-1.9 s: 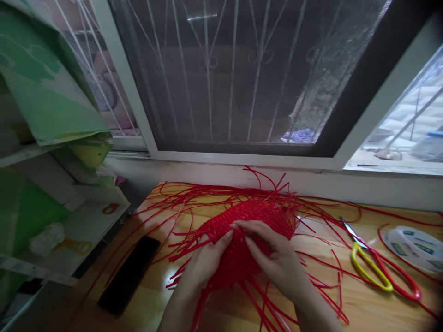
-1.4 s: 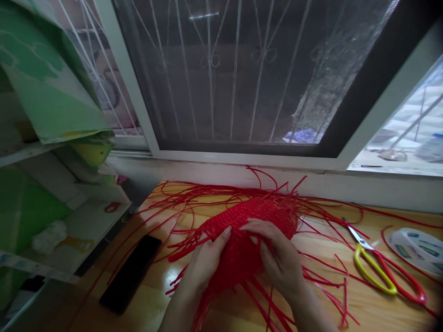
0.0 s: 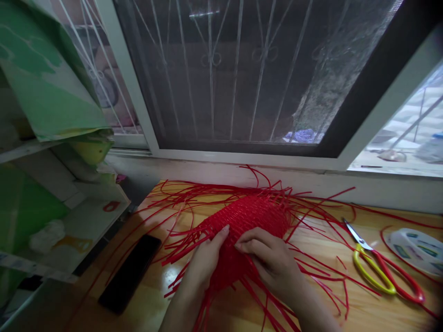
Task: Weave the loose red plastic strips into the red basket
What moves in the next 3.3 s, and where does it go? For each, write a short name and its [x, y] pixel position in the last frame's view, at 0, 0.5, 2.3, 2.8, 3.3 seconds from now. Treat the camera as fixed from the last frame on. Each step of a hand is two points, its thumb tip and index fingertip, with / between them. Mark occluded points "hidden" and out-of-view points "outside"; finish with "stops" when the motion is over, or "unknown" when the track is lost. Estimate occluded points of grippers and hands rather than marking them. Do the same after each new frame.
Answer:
red woven basket: [241, 234] [239, 234] [248, 240] [254, 246] [253, 245]
left hand: [228, 225]/[231, 224] [222, 226]/[226, 230] [227, 229]/[224, 230] [236, 239]/[239, 238] unknown
right hand: [248, 247]/[240, 253] [244, 247]/[239, 258] [245, 239]/[245, 243] [263, 228]/[260, 214] [257, 231]/[238, 225]

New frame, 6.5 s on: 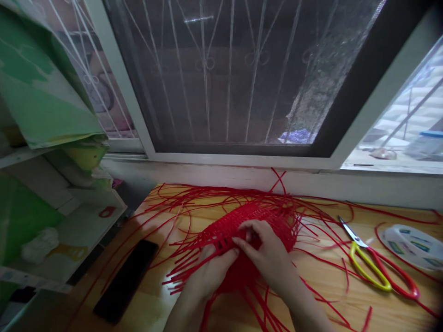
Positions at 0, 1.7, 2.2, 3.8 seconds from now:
right hand: [237, 237]/[238, 233] [254, 232]/[238, 217] [250, 227]/[256, 228] [252, 226]/[245, 223]

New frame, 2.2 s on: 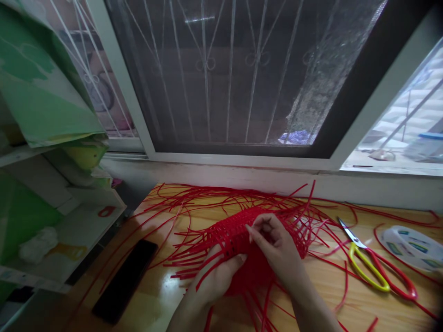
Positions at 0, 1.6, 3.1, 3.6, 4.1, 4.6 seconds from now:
left hand: [247, 254]/[251, 236] [243, 250]/[241, 240] [241, 249]/[241, 241] [242, 253]/[240, 238] [242, 254]/[239, 242] [249, 262]/[252, 246]
right hand: [250, 227]/[256, 229] [252, 227]/[245, 223] [247, 238]/[237, 237] [243, 240]/[244, 243] [240, 237]/[252, 243] [241, 228]/[240, 228]

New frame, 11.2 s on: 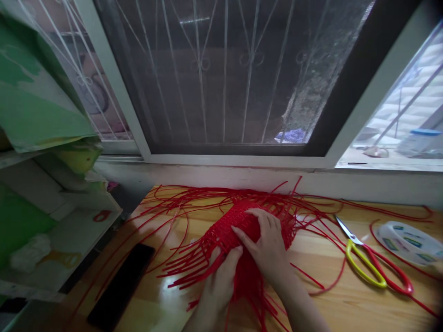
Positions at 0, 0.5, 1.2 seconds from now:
red woven basket: [247, 243] [236, 240] [227, 236]
right hand: [237, 227]/[246, 214] [274, 211]/[274, 208] [259, 218]/[264, 204]

